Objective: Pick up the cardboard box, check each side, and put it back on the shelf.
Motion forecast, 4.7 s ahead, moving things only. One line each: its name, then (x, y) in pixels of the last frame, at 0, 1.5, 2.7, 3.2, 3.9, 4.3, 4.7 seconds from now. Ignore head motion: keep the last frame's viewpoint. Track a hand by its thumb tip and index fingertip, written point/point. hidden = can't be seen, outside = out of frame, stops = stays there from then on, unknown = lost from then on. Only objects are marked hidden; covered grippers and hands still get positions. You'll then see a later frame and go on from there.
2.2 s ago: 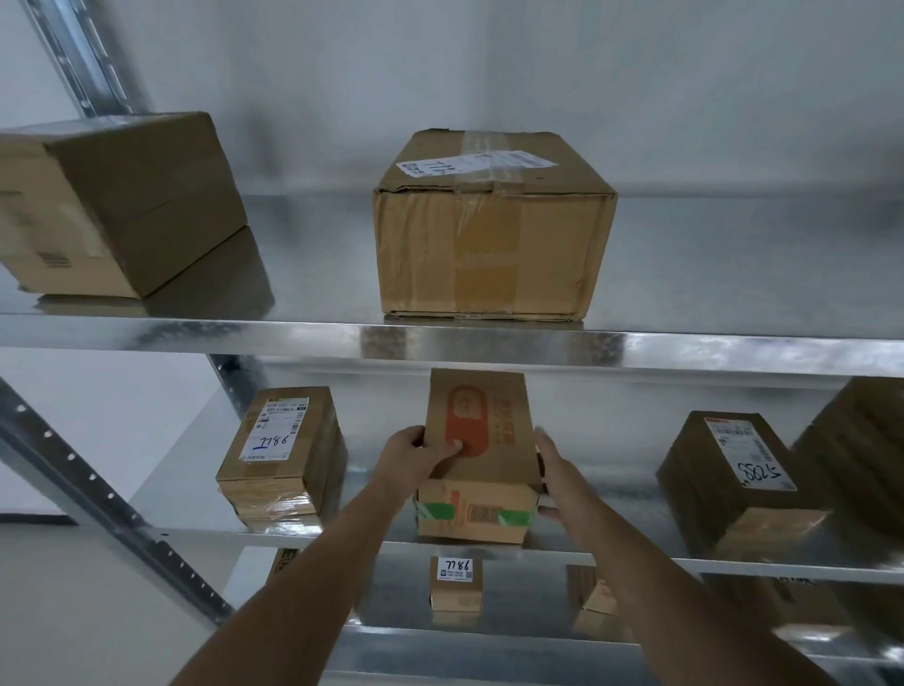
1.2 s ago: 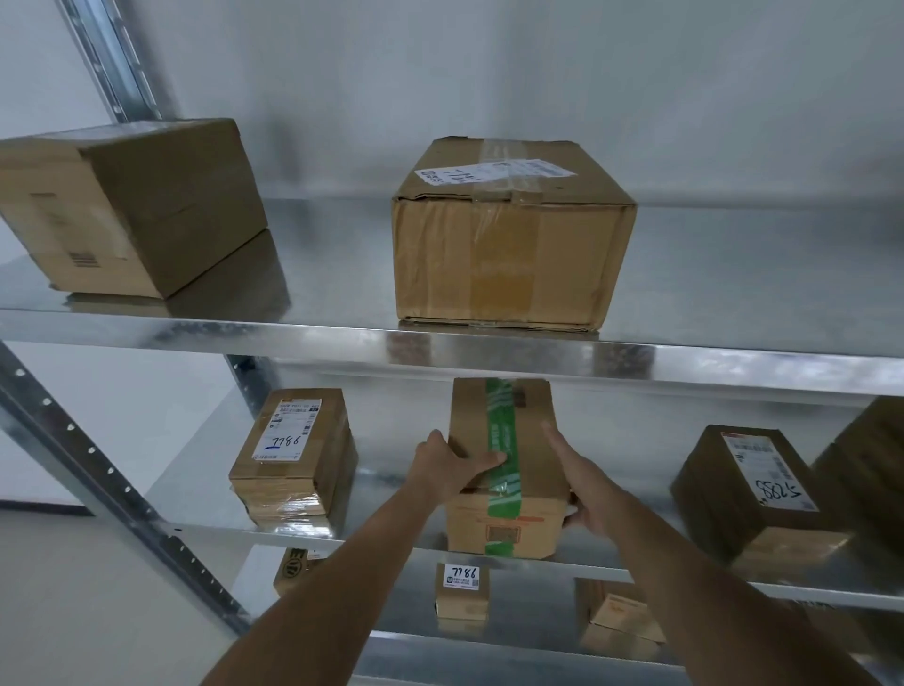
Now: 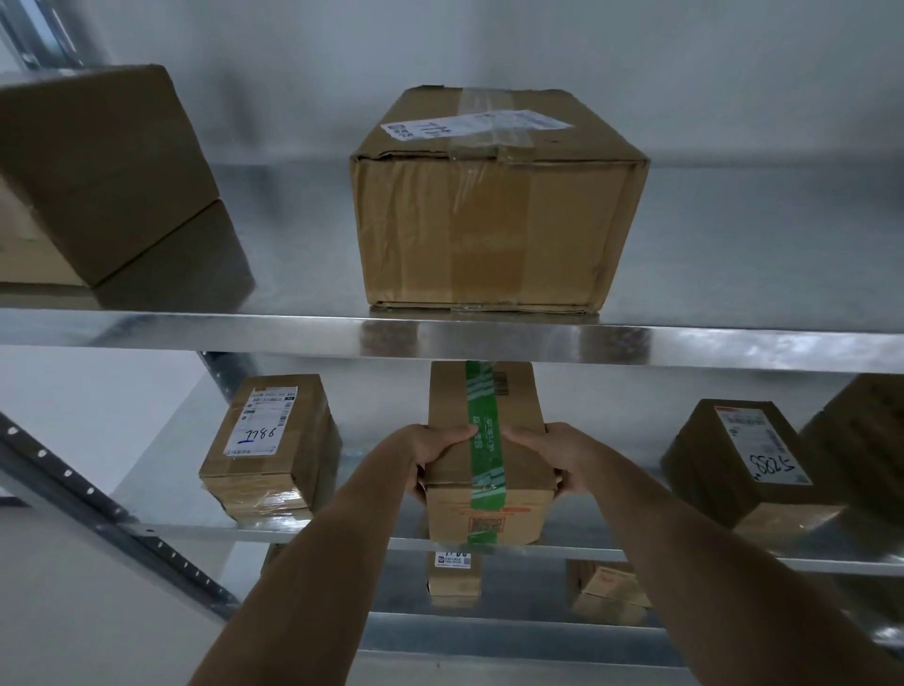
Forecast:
cardboard box with green tape and red logo: (487, 453) (489, 469) (492, 459) (508, 463) (491, 474) stops
left hand: (491, 432)/(461, 461) (490, 441)/(470, 462) (470, 438)/(467, 460) (452, 428)/(469, 454) (489, 446)/(465, 469) stops
right hand: (494, 431)/(509, 451) (491, 444)/(506, 469) (557, 424)/(534, 442) (523, 442)/(537, 443) (498, 448)/(503, 469) (502, 449)/(503, 468) (516, 429)/(508, 464)

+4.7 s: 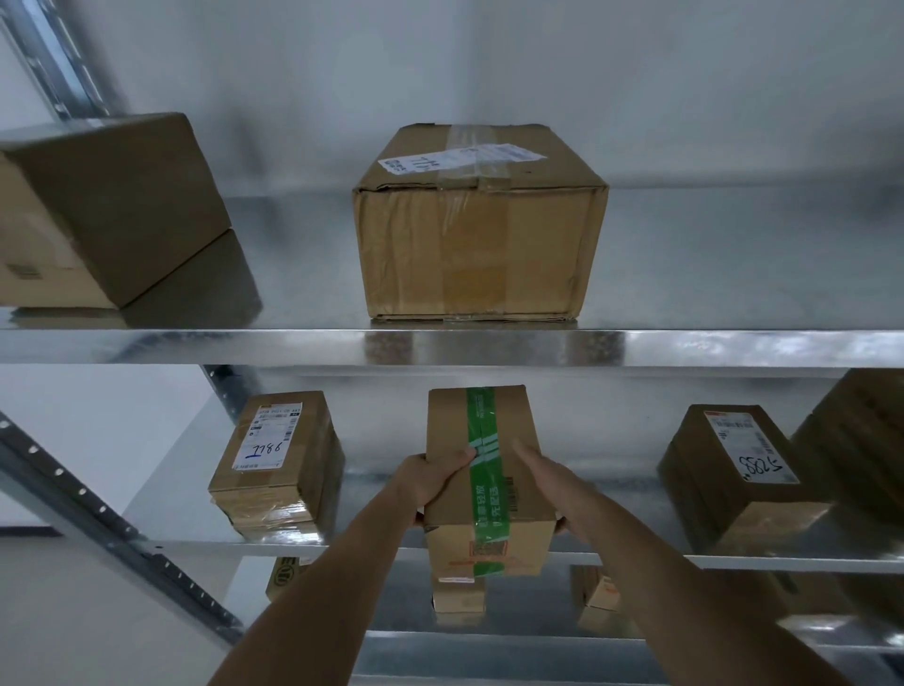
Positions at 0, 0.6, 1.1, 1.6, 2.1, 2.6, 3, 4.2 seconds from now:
cardboard box with green tape and red logo: (487, 478) (488, 465) (494, 476) (495, 475) (495, 474) (494, 474) (498, 459) (490, 477)
left hand: (480, 453)/(461, 475) (431, 444)/(439, 439) (491, 458)/(469, 480) (484, 456)/(468, 477) (482, 455)/(467, 475) (481, 454)/(465, 443) (417, 382)/(450, 432) (480, 443)/(469, 462)
right hand: (511, 435)/(506, 471) (523, 446)/(534, 476) (503, 450)/(524, 460) (498, 448)/(501, 462) (498, 449)/(502, 458) (515, 416)/(517, 439) (567, 385)/(535, 421) (502, 442)/(513, 463)

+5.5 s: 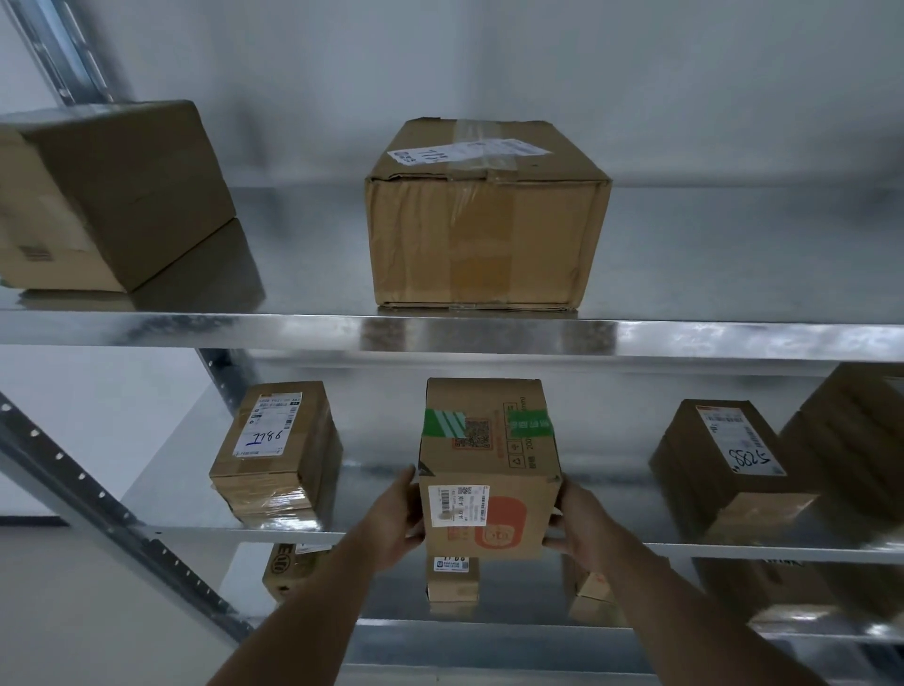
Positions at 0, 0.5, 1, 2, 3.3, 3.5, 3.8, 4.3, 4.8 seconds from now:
cardboard box with green tape and red logo: (489, 464) (495, 433) (498, 425) (491, 461) (494, 463) (513, 459) (535, 452) (507, 440) (496, 448)
left hand: (415, 476)/(443, 498) (420, 420)/(448, 442) (445, 375)/(467, 407) (480, 419)/(461, 444) (466, 406)/(461, 442) (419, 425)/(425, 464) (456, 478)/(452, 497) (437, 375)/(480, 413) (464, 420)/(475, 410)
right hand: (545, 477)/(524, 489) (550, 425)/(526, 448) (551, 362)/(526, 409) (500, 417)/(515, 442) (507, 419)/(514, 441) (542, 419)/(537, 435) (585, 419)/(566, 438) (552, 456)/(541, 409) (542, 448)/(537, 444)

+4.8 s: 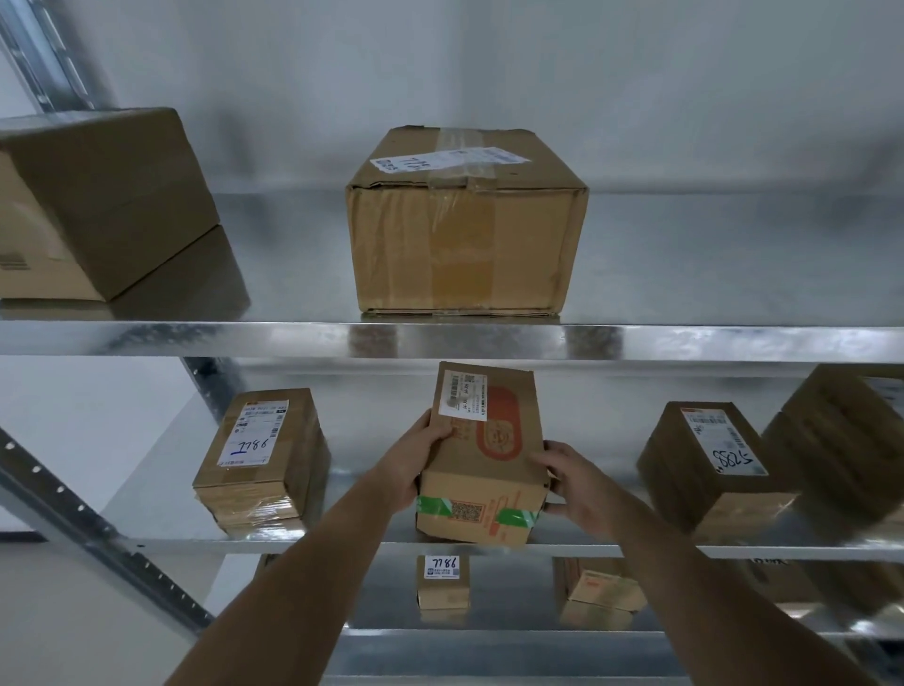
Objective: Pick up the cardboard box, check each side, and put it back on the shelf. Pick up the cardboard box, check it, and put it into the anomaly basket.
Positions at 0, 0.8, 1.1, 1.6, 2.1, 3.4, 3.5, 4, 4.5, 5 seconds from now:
left hand: (452, 425)/(463, 415) (466, 455)/(443, 446) (429, 373)/(408, 383) (414, 368)/(431, 395) (412, 440)/(419, 452) (202, 455)/(189, 471) (209, 463)/(210, 489) (197, 487)/(211, 467) (191, 505)/(198, 477) (207, 488)/(197, 475)
right hand: (529, 452)/(525, 448) (535, 424)/(528, 425) (550, 429)/(593, 450) (545, 437)/(523, 442) (535, 410)/(524, 432) (292, 434)/(324, 420) (273, 448)/(304, 461) (239, 480)/(277, 475) (229, 485)/(263, 463) (229, 478)/(253, 457)

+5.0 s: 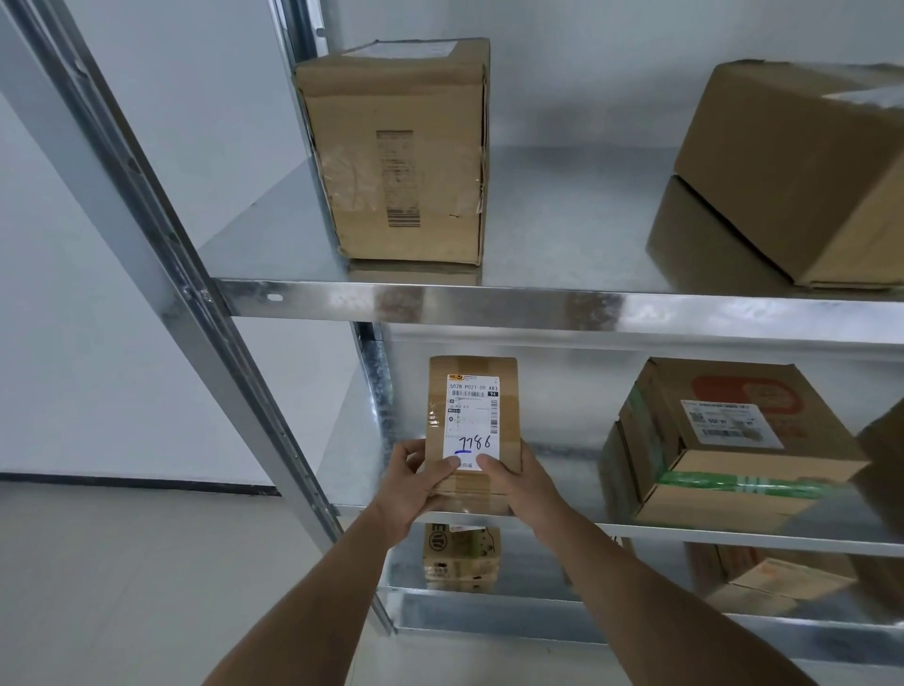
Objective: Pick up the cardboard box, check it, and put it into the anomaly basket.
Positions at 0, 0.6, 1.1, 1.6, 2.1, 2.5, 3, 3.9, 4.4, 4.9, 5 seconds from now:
small taped cardboard box with 7786 label: (473, 427) (476, 411) (474, 420) (475, 416) (467, 414) (476, 416) (482, 425) (473, 422) (488, 414) (484, 420) (484, 420)
left hand: (461, 462)/(436, 447) (438, 442)/(430, 412) (447, 435)/(459, 429) (448, 430)/(461, 428) (429, 429)/(445, 427) (430, 433)/(434, 417) (432, 444)/(448, 427) (446, 462)/(444, 431) (454, 426)/(459, 409) (470, 453)/(467, 415) (469, 453)/(466, 415)
right hand: (477, 453)/(487, 432) (504, 439)/(515, 425) (503, 449)/(494, 432) (500, 443)/(493, 429) (502, 440)/(495, 443) (500, 449)/(503, 441) (520, 450)/(509, 443) (526, 435)/(516, 439) (510, 447)/(504, 432) (503, 452)/(511, 435) (503, 451)/(510, 438)

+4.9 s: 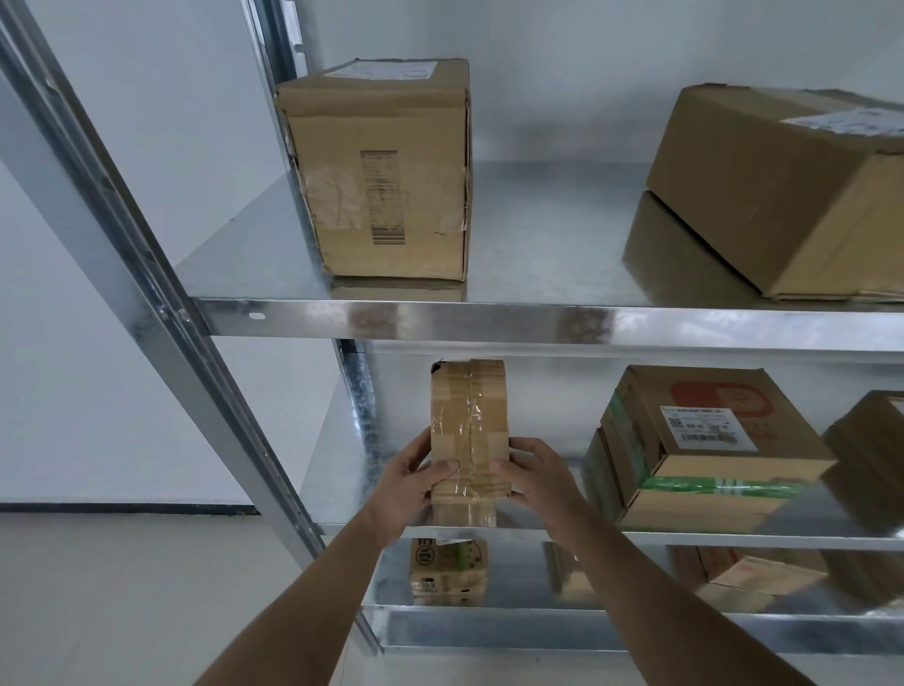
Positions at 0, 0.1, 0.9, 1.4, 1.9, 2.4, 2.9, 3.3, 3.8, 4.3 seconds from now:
small taped cardboard box with 7786 label: (470, 431) (470, 432) (474, 455) (467, 451) (464, 433) (475, 437) (468, 436) (455, 432) (448, 434) (564, 498)
left hand: (457, 466)/(453, 428) (456, 466)/(452, 427) (461, 513)/(441, 455) (455, 496)/(440, 447) (453, 446)/(431, 435) (449, 437)/(444, 421) (442, 448)/(446, 426) (415, 427)/(446, 441) (405, 427)/(442, 439) (505, 477)/(547, 494)
right hand: (490, 463)/(498, 447) (490, 463)/(496, 450) (490, 500)/(498, 458) (485, 479)/(497, 455) (484, 467)/(515, 427) (489, 460)/(509, 437) (487, 457)/(502, 436) (494, 431)/(477, 422) (483, 432)/(464, 420) (613, 499)/(589, 476)

